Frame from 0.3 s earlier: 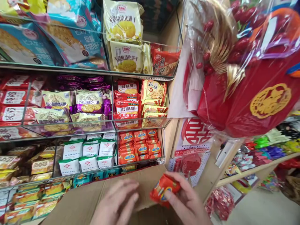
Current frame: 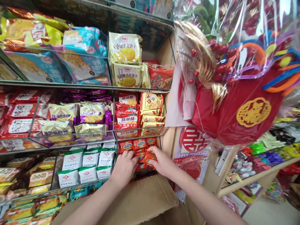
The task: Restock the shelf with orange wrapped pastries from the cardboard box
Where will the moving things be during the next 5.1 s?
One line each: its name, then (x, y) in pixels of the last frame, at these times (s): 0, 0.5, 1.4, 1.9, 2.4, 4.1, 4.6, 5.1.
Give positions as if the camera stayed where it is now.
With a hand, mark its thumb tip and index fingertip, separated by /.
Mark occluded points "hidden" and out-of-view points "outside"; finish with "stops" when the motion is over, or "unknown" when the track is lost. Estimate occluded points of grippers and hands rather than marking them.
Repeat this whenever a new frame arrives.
orange wrapped pastry: (149, 159) (140, 163) (144, 162) stops
orange wrapped pastry: hidden hidden hidden hidden hidden hidden outside (165, 214)
left hand: (136, 161)/(139, 158) (131, 162)/(134, 157) (137, 161)/(143, 153) (146, 162)/(149, 152) (143, 162)/(147, 156) unknown
right hand: (151, 161)/(147, 152) (143, 162)/(137, 159) (151, 164)/(150, 160) (154, 159)/(152, 156) (150, 162)/(149, 161) unknown

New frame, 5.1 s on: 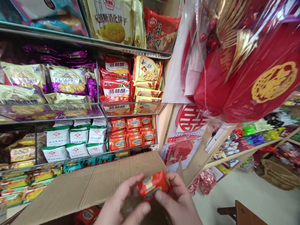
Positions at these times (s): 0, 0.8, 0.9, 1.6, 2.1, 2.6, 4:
orange wrapped pastry: (153, 186) (136, 139) (137, 139) (146, 138) (142, 139) (137, 141) (137, 141)
orange wrapped pastry: hidden (112, 215) (112, 215) (112, 215) (112, 215) (112, 215) outside
left hand: (142, 189)/(142, 169) (133, 139)/(136, 135) (132, 139)/(136, 135) (142, 140)/(146, 136) (138, 154)/(144, 146) outside (154, 224)/(149, 199)
right hand: (157, 188)/(159, 181) (141, 134)/(139, 135) (142, 135)/(140, 137) (147, 132)/(145, 134) (148, 139)/(146, 139) outside (171, 209)/(161, 208)

